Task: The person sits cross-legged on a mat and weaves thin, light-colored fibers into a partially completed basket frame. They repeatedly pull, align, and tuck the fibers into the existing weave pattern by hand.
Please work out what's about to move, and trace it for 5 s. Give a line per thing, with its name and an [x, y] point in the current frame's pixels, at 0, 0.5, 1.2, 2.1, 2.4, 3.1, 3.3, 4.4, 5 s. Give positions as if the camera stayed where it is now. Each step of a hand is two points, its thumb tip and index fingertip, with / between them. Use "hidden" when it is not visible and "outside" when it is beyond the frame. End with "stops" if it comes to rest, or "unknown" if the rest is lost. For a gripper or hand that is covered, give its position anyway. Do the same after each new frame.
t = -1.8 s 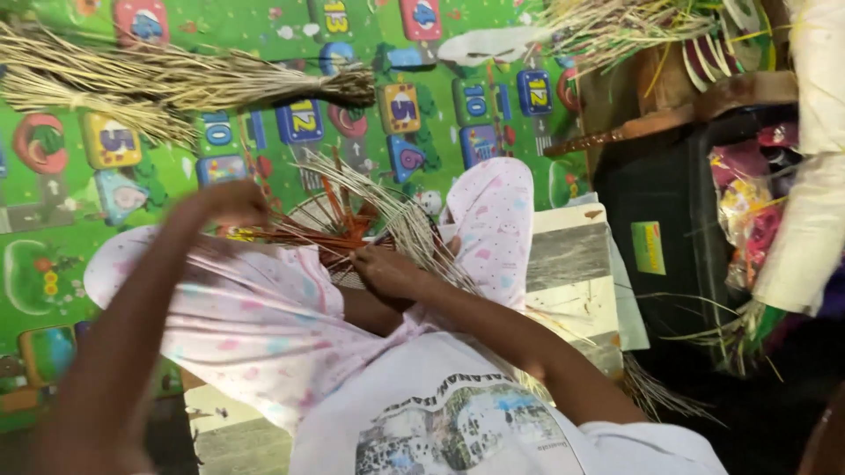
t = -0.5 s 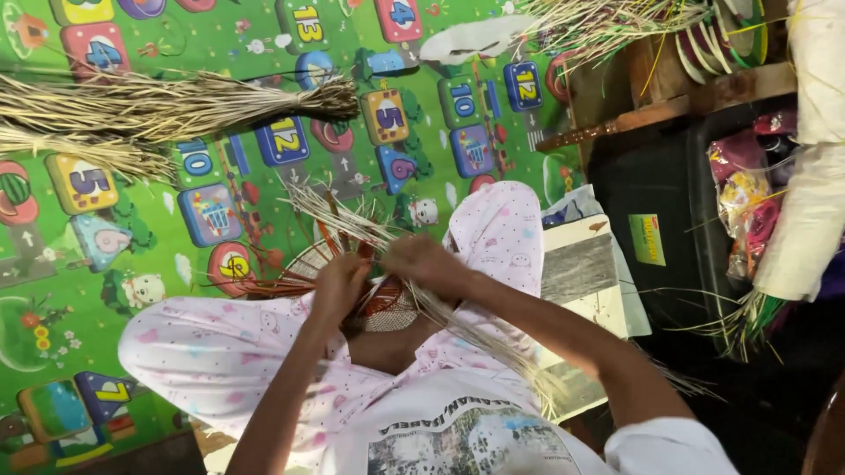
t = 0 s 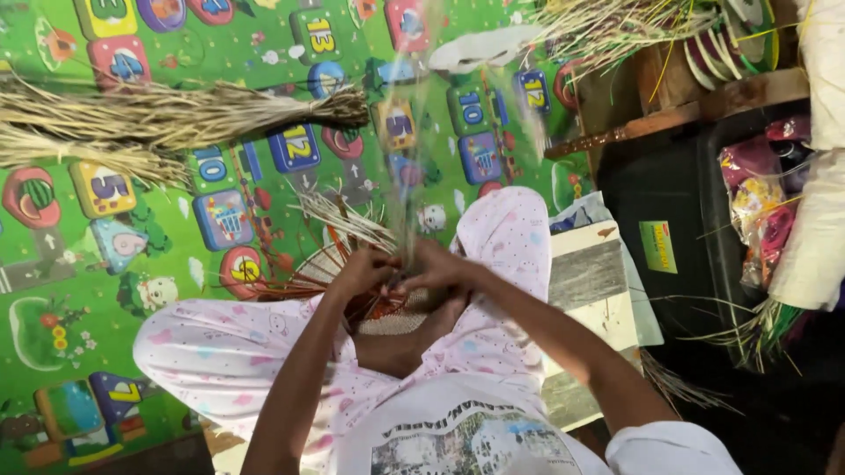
bunch of pale weaving fibers: [385, 235] [361, 220] [365, 223] [366, 229] [362, 227] stops
left hand: [393, 275]/[397, 270] [393, 266]/[395, 264] [394, 268]/[392, 265] [397, 262]/[389, 259] [399, 272]/[393, 269] [393, 265]/[386, 262] [396, 259]/[389, 254] stops
right hand: [398, 280]/[393, 258] [386, 248]/[396, 243] [403, 255]/[403, 251] [400, 262]/[408, 258] [400, 253]/[401, 249] [385, 233]/[391, 233] [392, 246]/[398, 239] [400, 235]/[398, 232] [391, 239]/[404, 236]

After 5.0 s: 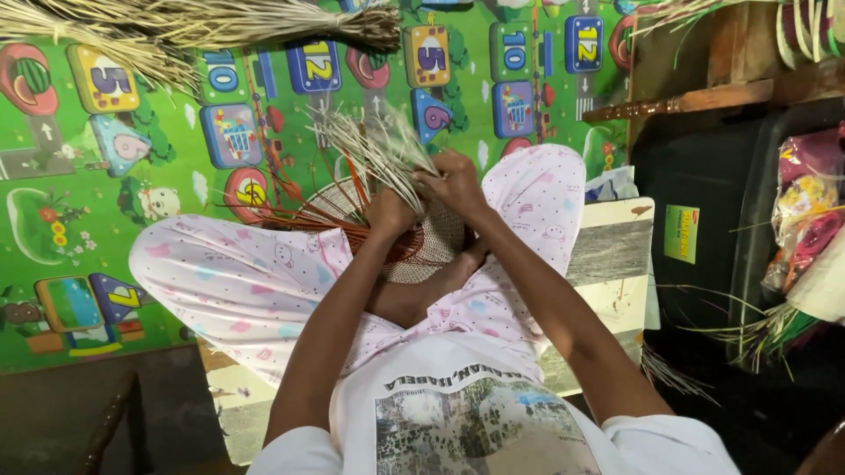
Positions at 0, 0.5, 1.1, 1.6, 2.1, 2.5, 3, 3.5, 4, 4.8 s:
left hand: [419, 202]/[407, 205] [428, 198]/[415, 192] [435, 208]/[427, 194] [430, 204]/[424, 192] [434, 201]/[424, 190] [436, 199]/[429, 193] [437, 202]/[427, 196] [438, 198]/[426, 189] [433, 201]/[420, 202] [425, 187]/[417, 191]
right hand: [415, 183]/[429, 182] [418, 167]/[424, 159] [430, 184]/[433, 179] [441, 197]/[444, 195] [441, 213]/[441, 199] [432, 190]/[440, 186] [439, 178]/[443, 176] [439, 185]/[443, 185] [437, 183]/[441, 183] [433, 212]/[432, 190]

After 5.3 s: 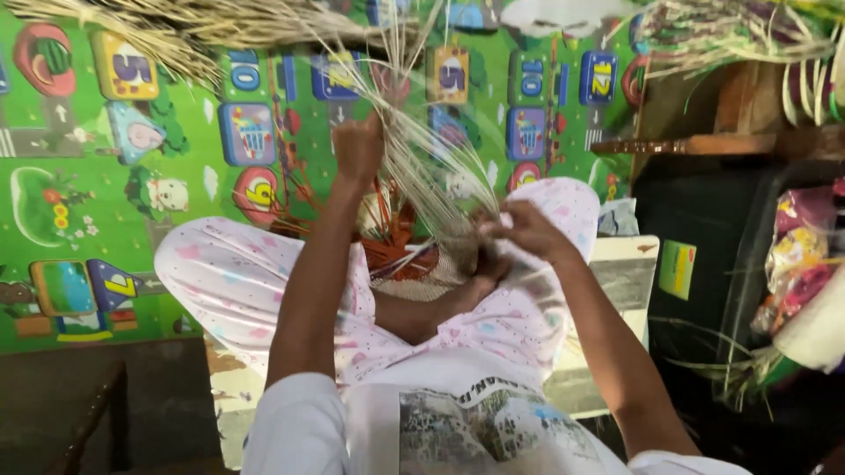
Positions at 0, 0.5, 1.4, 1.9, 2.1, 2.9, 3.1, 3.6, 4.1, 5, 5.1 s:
bunch of pale weaving fibers: [425, 172] [445, 214] [465, 243] [471, 246] [479, 251] [471, 255] [462, 252] [463, 259] [472, 258] [456, 249] [462, 251]
left hand: [372, 132]/[373, 133] [328, 51]/[281, 42] [468, 217]/[460, 213] [475, 212]/[467, 214] [484, 208]/[477, 201] [473, 207]/[471, 200] [466, 201]/[462, 196] [452, 218]/[447, 216] [472, 206]/[468, 201] [431, 275]/[422, 276] [392, 277]/[384, 279]
right hand: [484, 239]/[486, 232] [604, 441]/[560, 406] [473, 207]/[471, 205] [488, 193]/[482, 183] [533, 162]/[514, 156] [508, 170]/[504, 158] [492, 194]/[488, 182] [461, 234]/[458, 220] [511, 167]/[505, 157] [457, 223]/[448, 216] [437, 244]/[423, 240]

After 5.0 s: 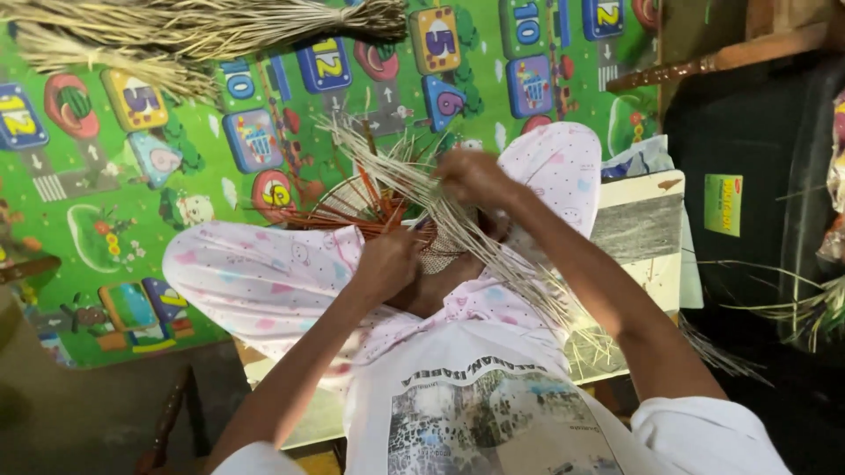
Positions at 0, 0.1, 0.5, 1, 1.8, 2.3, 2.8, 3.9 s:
bunch of pale weaving fibers: [446, 214] [451, 214] [441, 203] [441, 206] [447, 204] [447, 204] [445, 211] [427, 186]
left hand: [421, 243]/[414, 246] [388, 252]/[382, 255] [328, 174]/[326, 166] [416, 226]/[410, 226] [369, 251]/[364, 251] [231, 268]/[235, 275] [332, 401]/[330, 395] [354, 155]/[348, 165]
right hand: [443, 187]/[433, 181] [424, 212]/[410, 210] [423, 206]/[420, 206] [424, 198]/[419, 202] [406, 271]/[395, 255] [419, 272]/[401, 251] [412, 203]/[406, 200] [446, 180]/[444, 176]

